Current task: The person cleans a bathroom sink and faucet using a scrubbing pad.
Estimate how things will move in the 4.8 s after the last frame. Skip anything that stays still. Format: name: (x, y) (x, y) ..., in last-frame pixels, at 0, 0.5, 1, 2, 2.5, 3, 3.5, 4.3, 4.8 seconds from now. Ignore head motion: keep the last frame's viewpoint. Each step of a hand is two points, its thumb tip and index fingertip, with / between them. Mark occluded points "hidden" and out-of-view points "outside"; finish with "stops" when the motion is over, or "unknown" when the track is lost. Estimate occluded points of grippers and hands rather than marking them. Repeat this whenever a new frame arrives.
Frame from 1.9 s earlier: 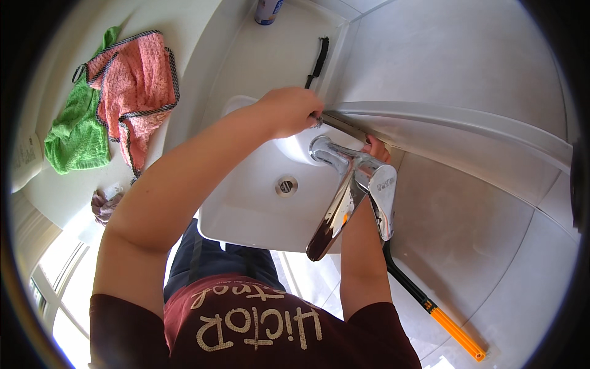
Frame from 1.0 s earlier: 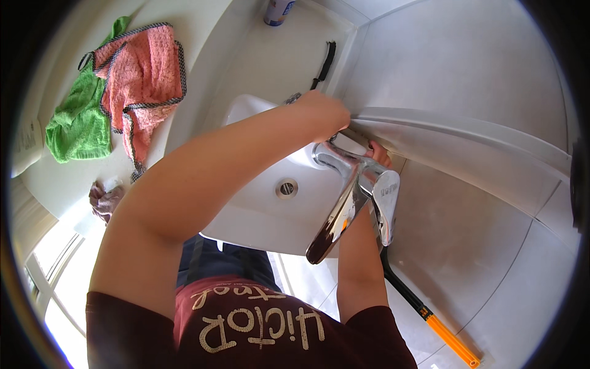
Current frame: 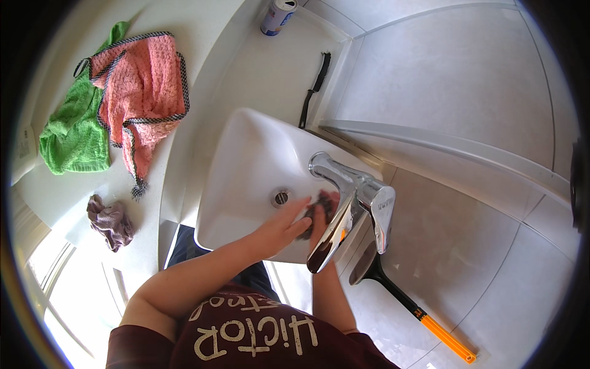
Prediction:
steel wool scrubbing pad: (319, 210) (345, 167) (343, 172) (303, 167) (310, 152) (321, 199) (291, 214) (367, 251) (295, 210)
left hand: (304, 221)/(308, 202) (302, 127)/(309, 110) (298, 130)/(307, 118) (282, 150)/(288, 129) (270, 182)/(276, 161) (277, 189)/(279, 171) (273, 190)/(275, 171) (241, 230)/(246, 216) (256, 201)/(263, 198)
right hand: (322, 208)/(324, 194) (335, 180)/(343, 162) (337, 180)/(340, 163) (297, 185)/(307, 166) (284, 175)/(295, 166) (341, 182)/(343, 176) (287, 211)/(294, 202) (395, 237)/(372, 225) (306, 199)/(305, 188)

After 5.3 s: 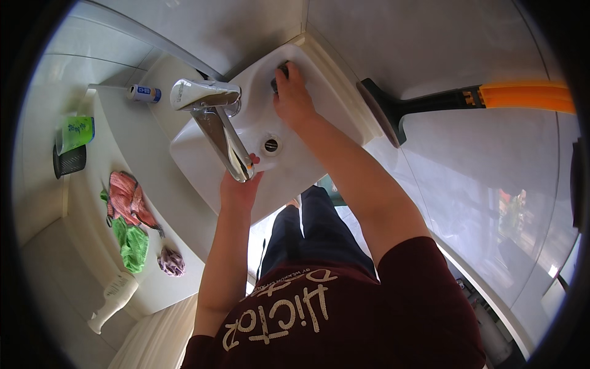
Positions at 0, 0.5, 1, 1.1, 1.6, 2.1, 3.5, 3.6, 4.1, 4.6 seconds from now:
steel wool scrubbing pad: (279, 77) (273, 96) (272, 85) (268, 78) (262, 95) (244, 147) (296, 168) (318, 149) (229, 159) (218, 151)
left hand: (231, 159)/(242, 152) (239, 177)/(245, 170) (243, 178)/(246, 168) (244, 178)/(246, 168) (239, 171)/(243, 164) (239, 176)/(244, 169) (246, 197)/(242, 187) (246, 196)/(242, 186) (240, 204)/(227, 191) (241, 202)/(226, 190)
right hand: (275, 92)/(279, 78) (275, 113)/(273, 101) (274, 97)/(273, 86) (266, 92)/(266, 81) (258, 111)/(260, 96) (241, 164)/(241, 153) (307, 178)/(309, 178) (315, 168)/(317, 169) (239, 172)/(237, 166) (230, 166)/(225, 159)

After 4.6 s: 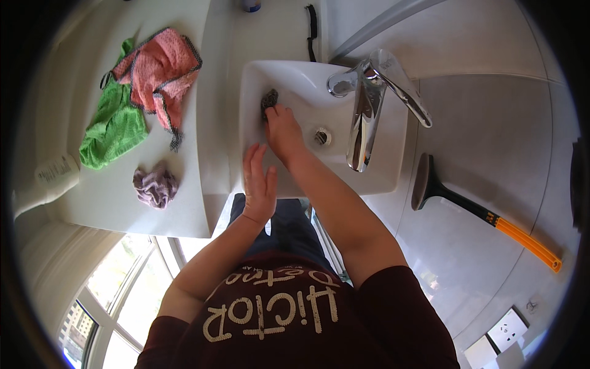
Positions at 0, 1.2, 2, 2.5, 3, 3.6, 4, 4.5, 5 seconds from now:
steel wool scrubbing pad: (269, 102) (347, 124) (266, 100) (292, 101) (276, 86) (295, 107) (278, 90) stops
right hand: (269, 124)/(269, 114) (347, 137)/(345, 132) (264, 96)/(267, 91) (285, 109)/(291, 100) (279, 106)/(277, 92) (304, 95)/(304, 93) (274, 106)/(275, 94) (278, 106)/(277, 101) (274, 101)/(274, 96)

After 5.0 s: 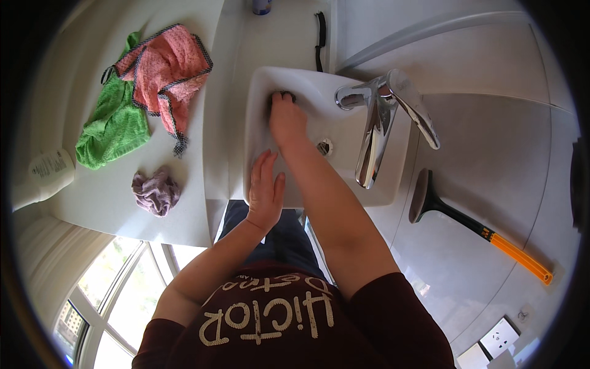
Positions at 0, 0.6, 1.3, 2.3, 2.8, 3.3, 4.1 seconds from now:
steel wool scrubbing pad: (281, 99) (301, 118) (258, 120) (375, 185) (370, 163) (368, 118) (368, 102)
left hand: (280, 175)/(275, 153) (279, 178)/(273, 156) (263, 183)/(256, 158) (282, 182)/(282, 162) (282, 183)/(283, 162) (278, 181)/(278, 161) (276, 179)/(275, 160)
right hand: (278, 109)/(278, 104) (317, 109)/(315, 108) (260, 108)/(263, 107) (383, 188)/(382, 185) (380, 175)/(378, 173) (371, 130)/(373, 127) (367, 106)/(367, 105)

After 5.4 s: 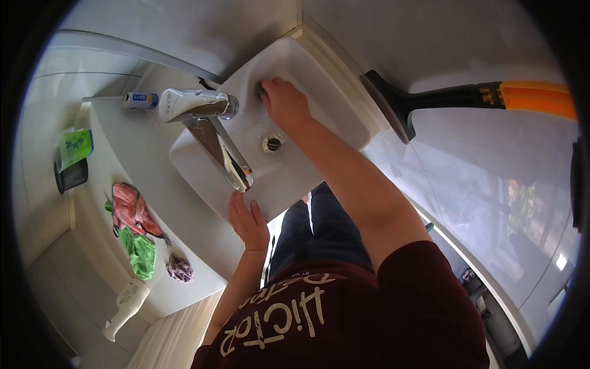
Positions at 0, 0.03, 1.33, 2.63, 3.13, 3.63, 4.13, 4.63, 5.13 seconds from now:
steel wool scrubbing pad: (262, 90) (264, 98) (290, 85) (289, 123) (317, 103) (313, 121) (271, 113) (275, 105) (253, 174)
right hand: (264, 102)/(265, 93) (264, 105)/(265, 96) (299, 100)/(299, 90) (299, 130)/(299, 125) (330, 111)/(328, 107) (294, 116)/(300, 109) (255, 90)/(246, 73) (275, 91)/(250, 55) (251, 166)/(236, 155)

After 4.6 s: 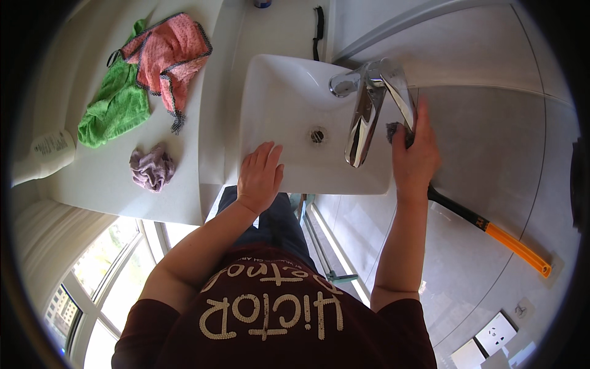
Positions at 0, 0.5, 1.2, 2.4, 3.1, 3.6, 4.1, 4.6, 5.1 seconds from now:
steel wool scrubbing pad: (395, 134) (289, 142) (272, 131) (268, 142) (265, 147) (268, 149) (260, 147) (261, 154) (285, 144)
left hand: (280, 166)/(280, 148) (278, 167)/(278, 148) (276, 168)/(277, 148) (274, 114)/(273, 126) (269, 123)/(271, 123) (274, 128)/(276, 124) (267, 129)/(267, 120) (269, 125)/(266, 135) (275, 126)/(293, 131)
right hand: (404, 129)/(422, 102) (293, 134)/(291, 116) (277, 125)/(272, 110) (291, 163)/(296, 152) (329, 124)/(341, 110) (333, 116)/(348, 101) (331, 154)/(333, 140) (294, 165)/(292, 164) (280, 157)/(293, 133)

